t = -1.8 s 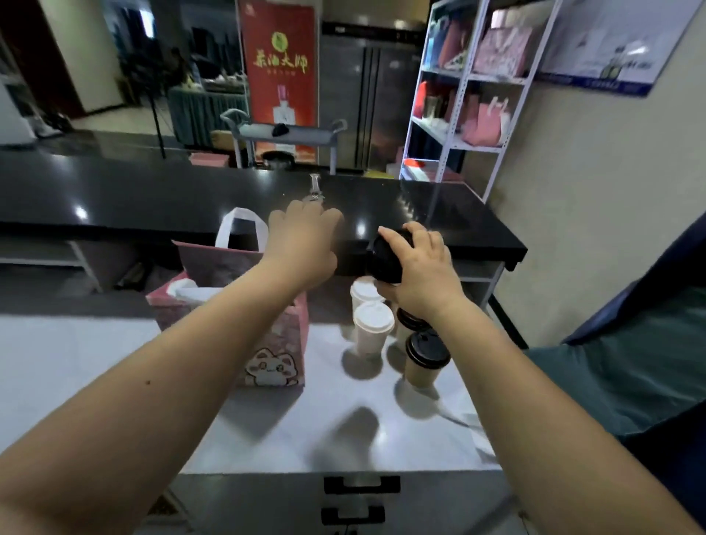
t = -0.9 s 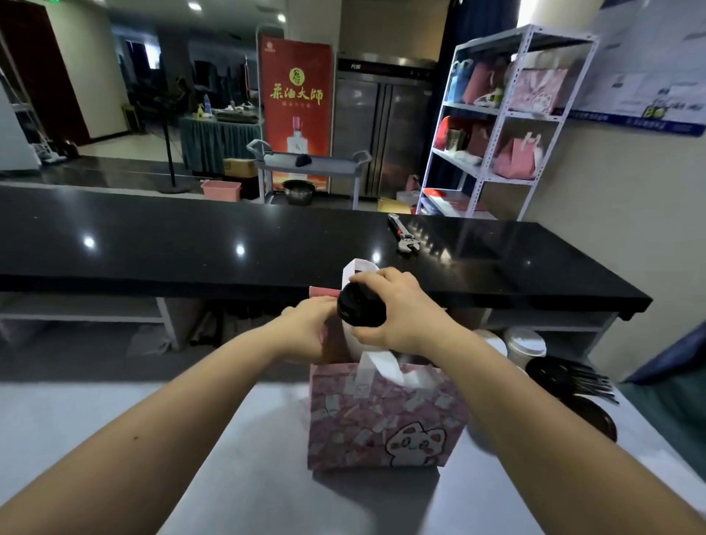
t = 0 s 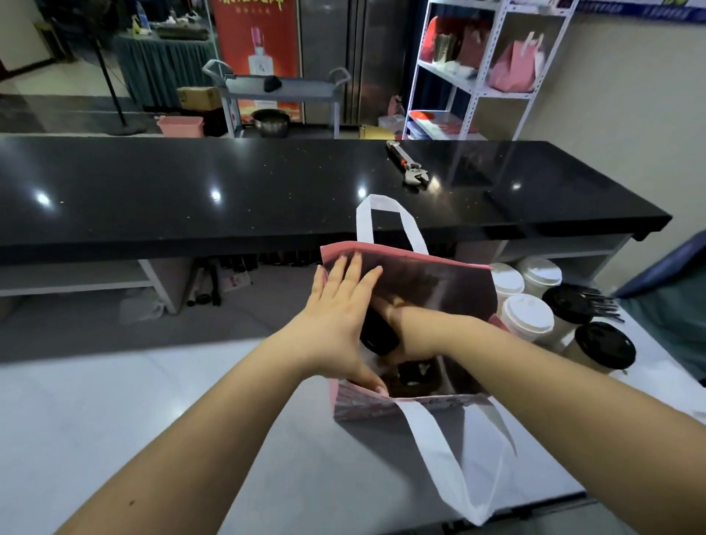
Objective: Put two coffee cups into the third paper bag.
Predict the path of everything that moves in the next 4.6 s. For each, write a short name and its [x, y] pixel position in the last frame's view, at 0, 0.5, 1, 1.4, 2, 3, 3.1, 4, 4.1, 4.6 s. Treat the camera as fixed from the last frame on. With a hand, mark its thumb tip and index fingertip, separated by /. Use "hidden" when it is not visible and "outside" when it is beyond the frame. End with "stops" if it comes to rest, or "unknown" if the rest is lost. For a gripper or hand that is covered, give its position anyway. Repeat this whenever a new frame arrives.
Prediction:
white coffee cup with white lid: [524, 322] [524, 322] [524, 322] [524, 322] [515, 318] [497, 246] [466, 263] [428, 328] [426, 335] [422, 343]
left hand: [384, 386]/[379, 262] [394, 378]/[374, 263] [404, 259]/[405, 241] [523, 252]/[523, 236] [528, 275]/[533, 257] [416, 314]/[411, 289] [401, 327]/[404, 279] [428, 380]/[417, 263] [428, 376]/[415, 262] [434, 374]/[415, 266]
right hand: [383, 365]/[367, 296] [367, 374]/[354, 322] [440, 292]/[414, 261] [555, 276]/[545, 257] [513, 331]/[524, 297] [483, 251]/[486, 192] [453, 266]/[453, 205] [433, 349]/[421, 295] [431, 355]/[418, 303] [415, 354]/[413, 311]

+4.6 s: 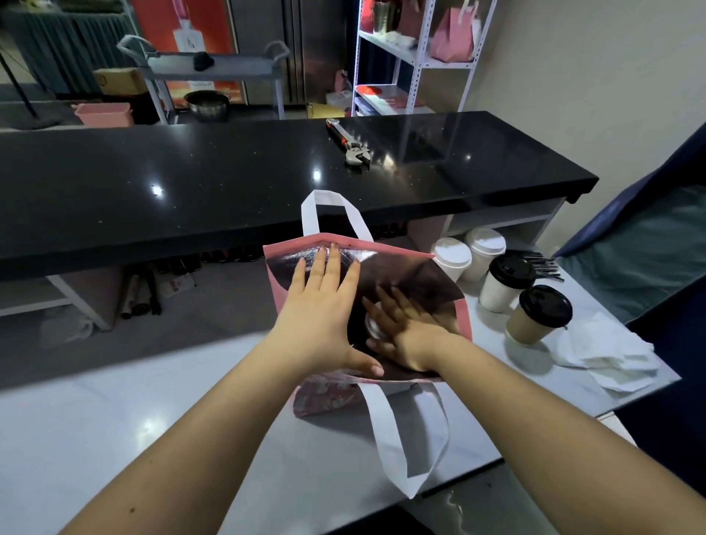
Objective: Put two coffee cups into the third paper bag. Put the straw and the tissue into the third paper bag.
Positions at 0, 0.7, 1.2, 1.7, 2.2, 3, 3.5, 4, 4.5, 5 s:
black wrapped straws: hidden hidden hidden hidden hidden [514, 247] [511, 244] [499, 250] [528, 235] [534, 242]
left hand: [384, 360]/[356, 253] [466, 267]/[464, 249] [644, 404]/[629, 380] [643, 363]/[635, 343] [577, 284]/[568, 269] [551, 259]/[538, 246] [540, 250]/[530, 238] [540, 249]/[531, 238] [548, 234]/[538, 222] [533, 272]/[522, 260]
right hand: [368, 340]/[364, 297] [537, 312]/[525, 298] [685, 423]/[669, 402] [667, 376]/[654, 362] [606, 297]/[596, 287] [525, 267]/[521, 265] [527, 247]/[511, 241] [515, 248]/[503, 249] [543, 240]/[545, 243] [546, 255]/[550, 258]

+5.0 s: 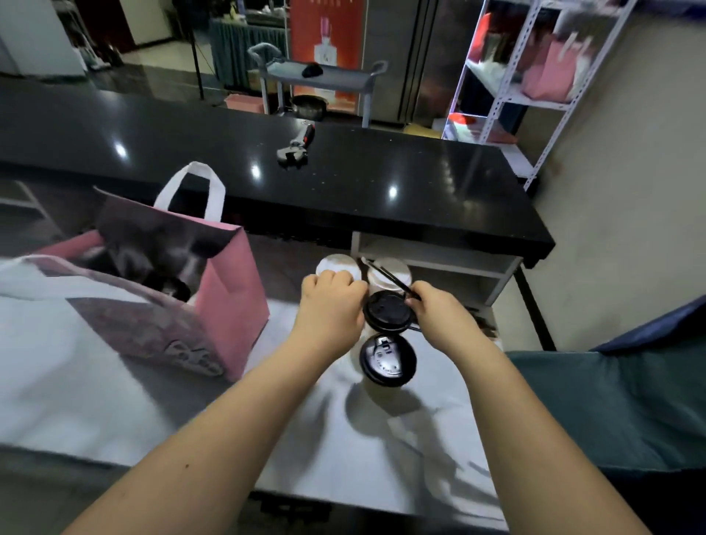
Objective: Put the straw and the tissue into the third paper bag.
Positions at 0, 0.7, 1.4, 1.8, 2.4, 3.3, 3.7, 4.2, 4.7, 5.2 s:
pink cat-print bag with white handles: [160, 298] [160, 298] [209, 311] [217, 310] [223, 316] stops
black wrapped straws: [394, 280] [228, 229] [105, 192] hidden hidden hidden hidden hidden hidden hidden
white tissue: [452, 447] [452, 447] [452, 447] [452, 447] [452, 447] [452, 447] [452, 447] [472, 435] [487, 441] [478, 421]
left hand: [351, 304]/[357, 290] [127, 226]/[135, 198] [99, 264]/[131, 203] [107, 236]/[126, 196] [220, 241]/[242, 228] [440, 441]/[453, 417] [442, 432]/[451, 407] [445, 424]/[454, 399] [454, 439]/[466, 412] [460, 404]/[472, 376]
right hand: [404, 298]/[409, 304] [264, 240]/[260, 237] [121, 218]/[106, 220] [181, 247]/[192, 245] [249, 264]/[244, 246] [488, 456]/[499, 442] [458, 425]/[486, 438] [491, 440]/[494, 440] [475, 454]/[506, 458] [486, 452]/[487, 428]

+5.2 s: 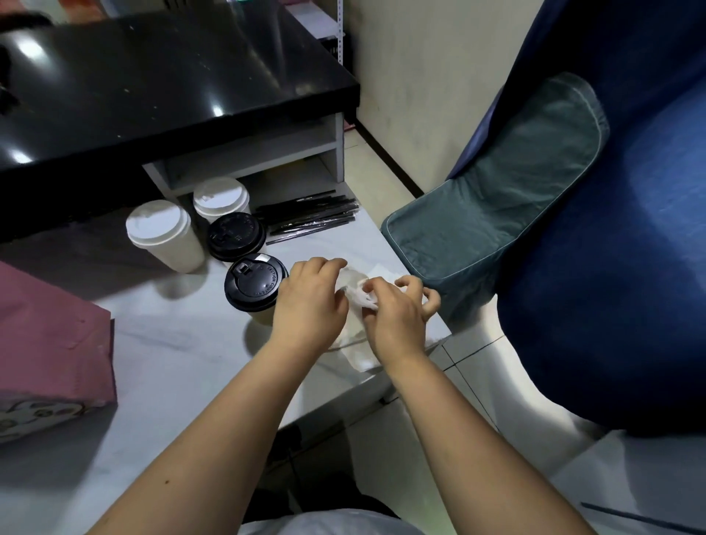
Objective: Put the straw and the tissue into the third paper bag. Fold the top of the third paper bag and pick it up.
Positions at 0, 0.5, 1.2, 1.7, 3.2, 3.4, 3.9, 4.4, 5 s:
pink cat-print bag with white handles: [50, 353] [50, 353] [40, 356] [67, 348] [65, 330] [69, 330] [67, 343] [67, 346] [55, 349]
white tissue: [359, 290] [187, 188] outside hidden hidden hidden hidden hidden hidden
left hand: [336, 286]/[336, 255] [85, 175]/[81, 116] outside outside outside outside outside outside outside
right hand: [378, 310]/[369, 291] [232, 173]/[202, 161] outside outside outside outside outside outside outside

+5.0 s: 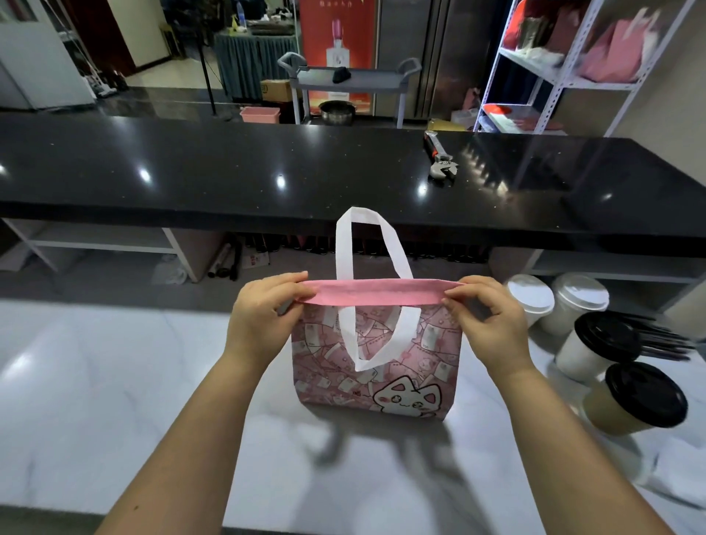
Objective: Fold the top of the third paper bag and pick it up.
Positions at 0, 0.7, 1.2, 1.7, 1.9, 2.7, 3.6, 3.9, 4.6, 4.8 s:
pink cat-print bag with white handles: [376, 349] [380, 353] [380, 358] [387, 333] [390, 328] [400, 325] [412, 333] [396, 324] stops
left hand: [301, 300]/[308, 287] [375, 296]/[379, 295] [347, 295]/[347, 294] [335, 287]/[339, 281] [341, 282]/[341, 276] [361, 271]/[358, 272] [359, 271]/[365, 277] [357, 269]/[358, 266] [376, 267]/[368, 271] [332, 278]/[336, 275]
right hand: [447, 300]/[450, 290] [403, 303]/[397, 303] [426, 301]/[418, 304] [465, 278]/[447, 266] [383, 314]/[390, 310] [409, 349]/[398, 352] [422, 378]/[402, 369] [409, 375]/[406, 376] [461, 267]/[447, 265] [471, 264]/[457, 266]

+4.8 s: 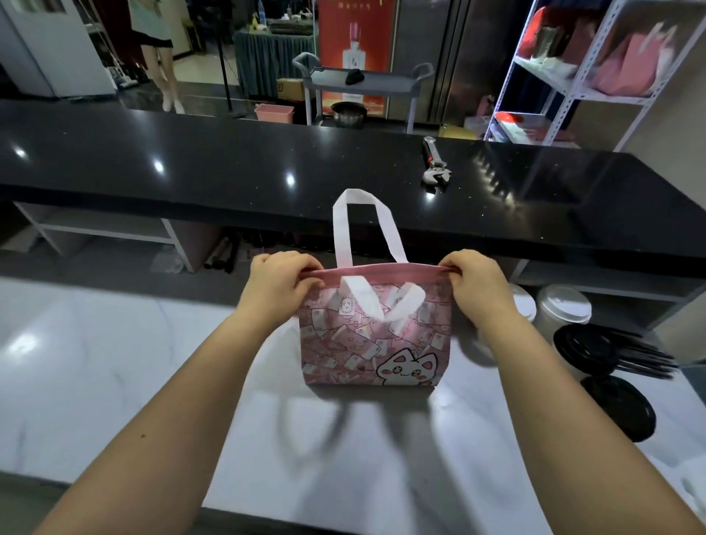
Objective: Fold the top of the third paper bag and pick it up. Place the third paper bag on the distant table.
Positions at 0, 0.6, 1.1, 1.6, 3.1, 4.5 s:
pink cat-print bag with white handles: [376, 325] [359, 319] [354, 315] [353, 320] hidden hidden
left hand: [315, 275]/[319, 272] [299, 336]/[300, 323] [298, 316]/[300, 306] [292, 365]/[290, 350] unknown
right hand: [451, 270]/[438, 270] [412, 333]/[418, 314] [404, 318]/[409, 300] [404, 366]/[408, 350] unknown

